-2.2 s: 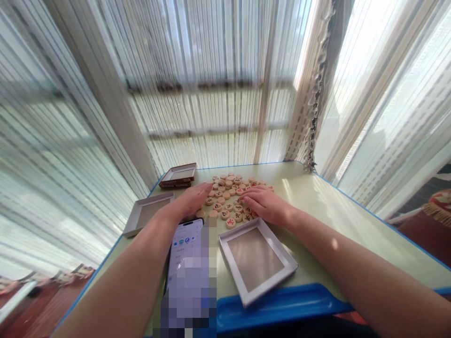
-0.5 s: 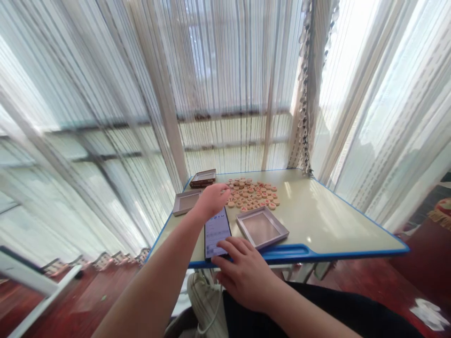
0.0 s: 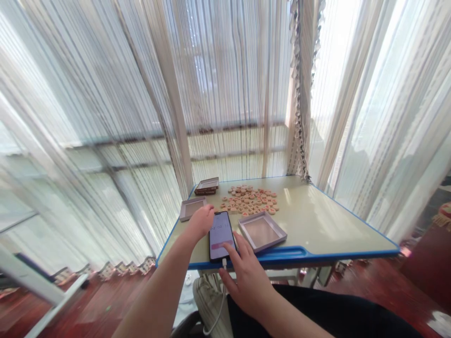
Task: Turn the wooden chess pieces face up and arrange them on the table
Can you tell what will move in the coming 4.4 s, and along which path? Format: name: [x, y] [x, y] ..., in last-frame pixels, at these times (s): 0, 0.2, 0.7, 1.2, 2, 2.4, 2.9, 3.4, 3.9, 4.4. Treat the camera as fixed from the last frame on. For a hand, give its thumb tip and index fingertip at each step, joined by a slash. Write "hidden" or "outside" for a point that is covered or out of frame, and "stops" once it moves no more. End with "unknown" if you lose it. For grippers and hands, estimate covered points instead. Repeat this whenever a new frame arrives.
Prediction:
smartphone with white charging cable: [221, 235] [221, 234] [203, 252] [190, 244] [190, 234] [191, 229] stops
shallow white cardboard box tray: [262, 232] [262, 232] [262, 232] [262, 232] [262, 232] [271, 228] [263, 232] [269, 224] stops
pile of round wooden chess pieces: [250, 200] [250, 200] [250, 200] [250, 200] [250, 200] [250, 200] [257, 197] [253, 196] [259, 193] [259, 192]
left hand: [213, 209]/[215, 208] [215, 213]/[216, 213] [203, 220]/[203, 226] [187, 223]/[185, 223] [185, 207]/[185, 210] [221, 198]/[222, 194] [248, 192]/[243, 196] [244, 196]/[238, 193] [253, 195]/[254, 197] [272, 207]/[270, 210]
right hand: [224, 271]/[223, 245] [229, 263]/[226, 239] [211, 283]/[210, 245] [190, 274]/[192, 242] [194, 257]/[195, 234] [237, 228]/[224, 226] [277, 228]/[269, 230] [267, 202]/[262, 192] [274, 203]/[271, 205] [273, 204]/[271, 204]

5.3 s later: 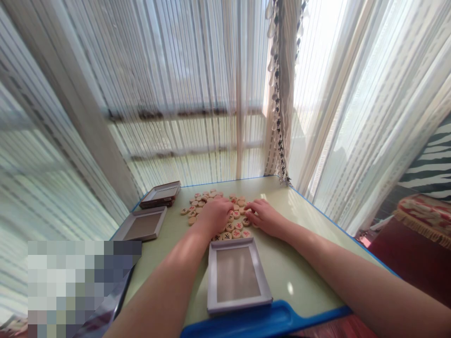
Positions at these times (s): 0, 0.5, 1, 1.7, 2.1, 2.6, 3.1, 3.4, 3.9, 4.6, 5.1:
left hand: [228, 210]/[233, 214] [236, 217]/[244, 218] [233, 213]/[243, 213] [238, 211]/[245, 209] [233, 209]/[240, 207] [238, 212]/[240, 209] [239, 213]/[239, 211] [237, 212]/[236, 210] [230, 208]/[237, 206] [210, 197]/[206, 198] [207, 202]/[205, 201]
right hand: [247, 212]/[245, 212] [254, 223]/[255, 221] [251, 214]/[254, 222] [248, 212]/[243, 206] [248, 210]/[243, 207] [246, 209]/[245, 207] [251, 209]/[246, 210] [246, 214]/[245, 213] [245, 213]/[247, 210] [243, 204]/[239, 202] [250, 204]/[247, 205]

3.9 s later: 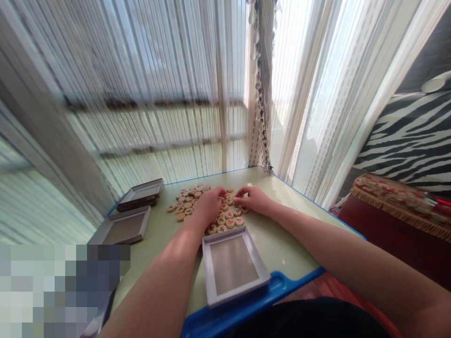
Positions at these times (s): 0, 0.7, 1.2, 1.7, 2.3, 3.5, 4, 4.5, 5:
pile of round wooden chess pieces: [222, 207] [216, 209] [215, 209] [217, 210] [218, 210] [213, 211] [214, 209] [210, 206] [212, 215]
left hand: [220, 198]/[226, 195] [198, 189]/[194, 192] [195, 195]/[192, 195] [202, 196]/[197, 190] [201, 195]/[199, 192] [172, 214]/[179, 210] [186, 204]/[191, 203] [185, 200]/[186, 203] [196, 200]/[195, 205]
right hand: [235, 201]/[236, 198] [232, 193]/[228, 192] [238, 192]/[235, 194] [243, 193]/[238, 189] [247, 194]/[238, 193] [248, 192]/[240, 194] [246, 193]/[240, 195] [226, 228]/[223, 235] [206, 204]/[209, 207]

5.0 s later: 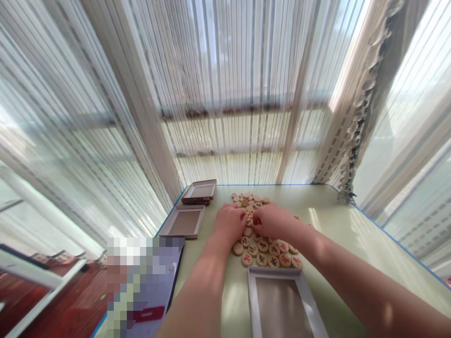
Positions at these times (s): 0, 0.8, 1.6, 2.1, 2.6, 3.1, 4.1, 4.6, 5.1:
left hand: [246, 214]/[244, 218] [242, 210]/[240, 215] [242, 212]/[239, 215] [244, 213]/[241, 216] [246, 214]/[240, 215] [244, 214]/[242, 214] [242, 212]/[245, 208] [242, 210]/[236, 200] [242, 207]/[235, 196]
right hand: [257, 223]/[259, 227] [253, 220]/[259, 225] [256, 218]/[258, 219] [259, 212]/[263, 212] [263, 217]/[264, 214] [268, 206]/[265, 206] [271, 206]/[264, 202] [270, 203]/[265, 198] [268, 205]/[266, 197]

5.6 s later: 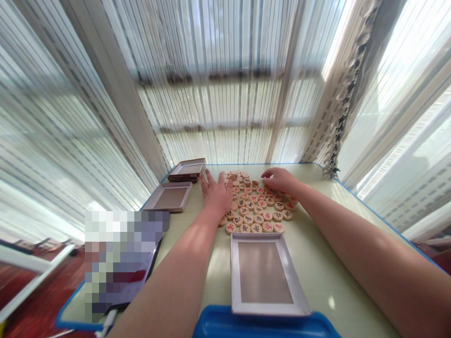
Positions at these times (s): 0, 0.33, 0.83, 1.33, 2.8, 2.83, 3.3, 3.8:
right hand: [264, 180]/[261, 179] [266, 183]/[266, 178] [269, 181]/[260, 180] [258, 185]/[259, 182] [268, 182]/[268, 179] [269, 180]/[269, 177] [273, 166]/[273, 149] [283, 142]/[286, 128]

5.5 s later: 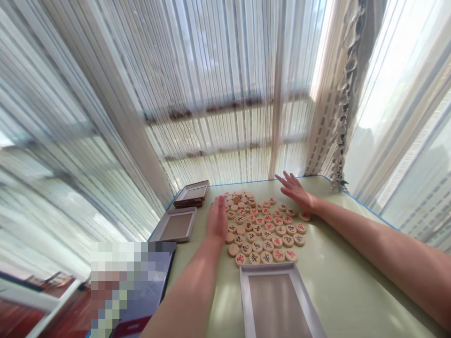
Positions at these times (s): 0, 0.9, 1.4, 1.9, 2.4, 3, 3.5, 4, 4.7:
right hand: [280, 189]/[276, 176] [277, 191]/[275, 182] [280, 186]/[277, 188] [288, 179]/[280, 187] [291, 177]/[284, 188] [288, 179]/[285, 189] [287, 180]/[285, 189] [274, 196]/[272, 196] [243, 234]/[240, 236]

